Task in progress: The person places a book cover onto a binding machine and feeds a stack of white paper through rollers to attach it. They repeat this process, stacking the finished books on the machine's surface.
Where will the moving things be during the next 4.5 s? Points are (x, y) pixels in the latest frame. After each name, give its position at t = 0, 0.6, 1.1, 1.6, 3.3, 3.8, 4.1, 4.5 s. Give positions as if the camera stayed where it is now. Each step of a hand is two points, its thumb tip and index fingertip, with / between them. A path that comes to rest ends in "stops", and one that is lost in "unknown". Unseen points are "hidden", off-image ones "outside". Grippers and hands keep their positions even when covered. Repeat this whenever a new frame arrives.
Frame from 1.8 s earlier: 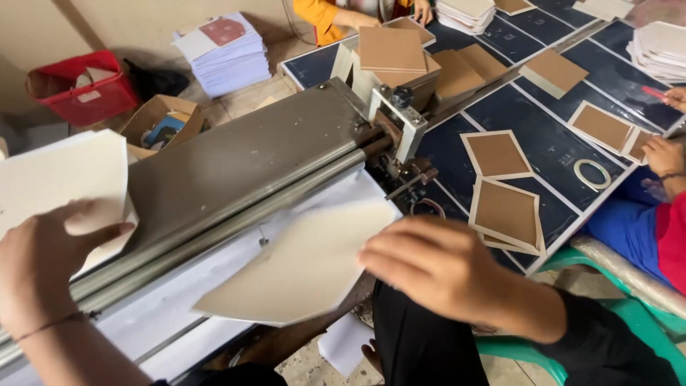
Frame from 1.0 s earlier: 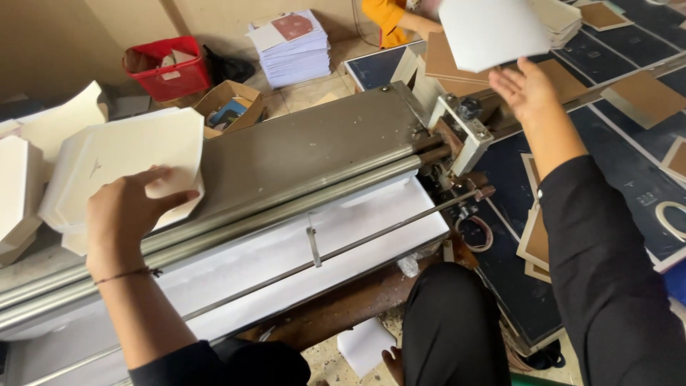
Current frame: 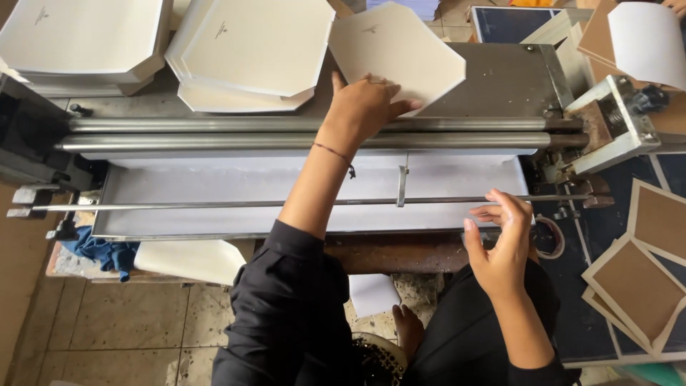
cream octagonal paper sheet with white back: (397, 59) (421, 129) (432, 199) (564, 139) (644, 165) (627, 112) (613, 66) (613, 66)
cream octagonal paper sheet with white back: (260, 43) (260, 43) (258, 44) (269, 37) (451, 99) (460, 100) (466, 101) (489, 106)
left hand: (419, 106)/(388, 104) (336, 72)/(316, 37) (312, 61)/(304, 71) (308, 35)/(317, 18) (456, 156)/(480, 127) (448, 169)/(484, 136) (456, 171)/(489, 139) (479, 175)/(505, 151)
right hand: (471, 220)/(493, 195) (434, 210)/(450, 180) (473, 238)/(468, 242) (646, 226)/(636, 228) (665, 222)/(666, 207) unknown

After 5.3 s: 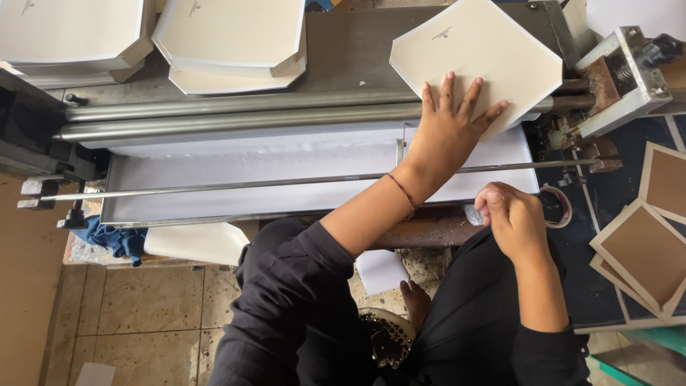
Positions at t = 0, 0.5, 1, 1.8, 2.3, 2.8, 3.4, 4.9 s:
cream octagonal paper sheet with white back: (476, 68) (468, 66) (403, 39) (430, 114) (429, 182) (561, 215) (560, 143) (602, 146)
cream octagonal paper sheet with white back: (233, 28) (233, 28) (233, 28) (233, 28) (233, 28) (245, 18) (244, 26) (438, 73)
left hand: (474, 133)/(506, 101) (484, 157)/(496, 94) (417, 72)/(396, 68) (354, 22)/(331, 4) (304, 77)/(283, 20) (281, 27)/(279, 32) (290, 41)/(270, 20) (428, 135)/(469, 104)
right hand: (494, 190)/(479, 211) (487, 185)/(475, 204) (484, 187)/(472, 204) (440, 179)/(450, 163) (479, 227)/(464, 227) (625, 288)/(621, 291) (548, 231)/(562, 237) (588, 224)/(602, 229)

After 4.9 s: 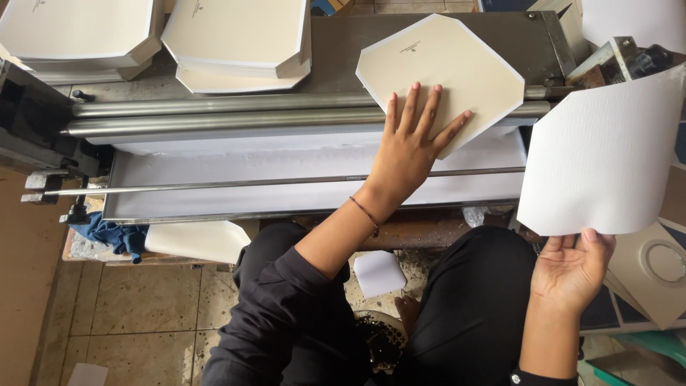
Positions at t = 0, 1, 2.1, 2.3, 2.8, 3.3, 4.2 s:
cream octagonal paper sheet with white back: (600, 155) (595, 192) (589, 174) stops
left hand: (431, 142)/(472, 112) (431, 143)/(473, 114) (432, 141)/(471, 110) (432, 140)/(471, 111) (434, 141)/(471, 111) (436, 142)/(469, 110) (447, 147)/(470, 108)

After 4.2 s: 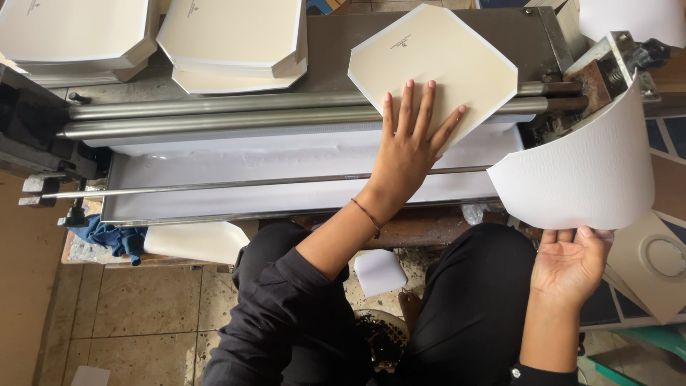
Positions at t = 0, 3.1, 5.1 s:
cream octagonal paper sheet with white back: (584, 169) hidden outside
cream octagonal paper sheet with white back: (433, 75) (441, 77) (401, 65)
left hand: (444, 144)/(466, 105) (463, 175)/(470, 108) (443, 147)/(434, 78)
right hand: (580, 230)/(596, 230) outside/(639, 117) unknown

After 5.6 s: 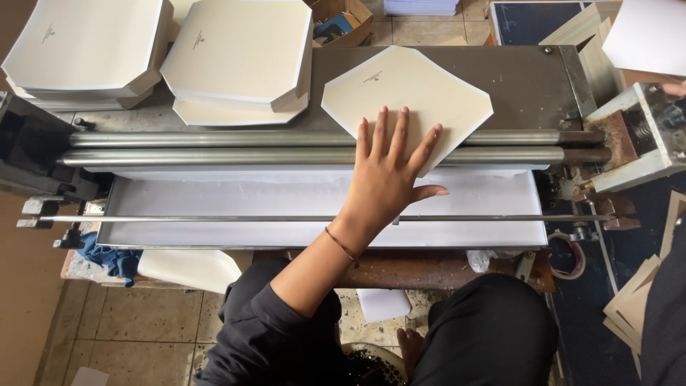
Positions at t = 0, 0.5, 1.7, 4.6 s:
cream octagonal paper sheet with white back: (407, 106) (405, 111) (375, 90) (657, 94)
left hand: (447, 195)/(441, 124) (448, 193)/(420, 132) (414, 162)/(381, 120) (276, 80)/(281, 75)

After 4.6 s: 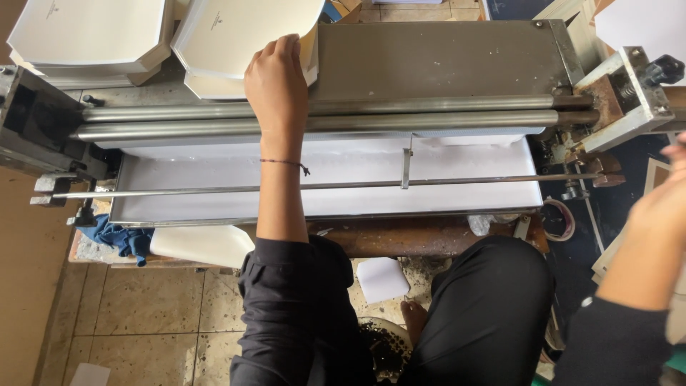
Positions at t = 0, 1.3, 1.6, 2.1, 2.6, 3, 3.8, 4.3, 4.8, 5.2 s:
cream octagonal paper sheet with white back: (249, 32) (390, 57) (391, 59) (404, 87) (414, 147) (420, 204) (509, 138) (519, 135) (521, 132) (658, 92)
cream octagonal paper sheet with white back: hidden (244, 48) (244, 48) (244, 48) (244, 48) (244, 48) (252, 32) (312, 27) stops
left hand: (292, 45)/(295, 42) (421, 107)/(385, 88) (422, 108)/(387, 84) (424, 104)/(392, 81) (376, 69)/(347, 51) (303, 64)/(282, 42) (288, 49)/(286, 66) (325, 48)/(334, 43) (329, 64)/(330, 47) (336, 65)/(334, 55)

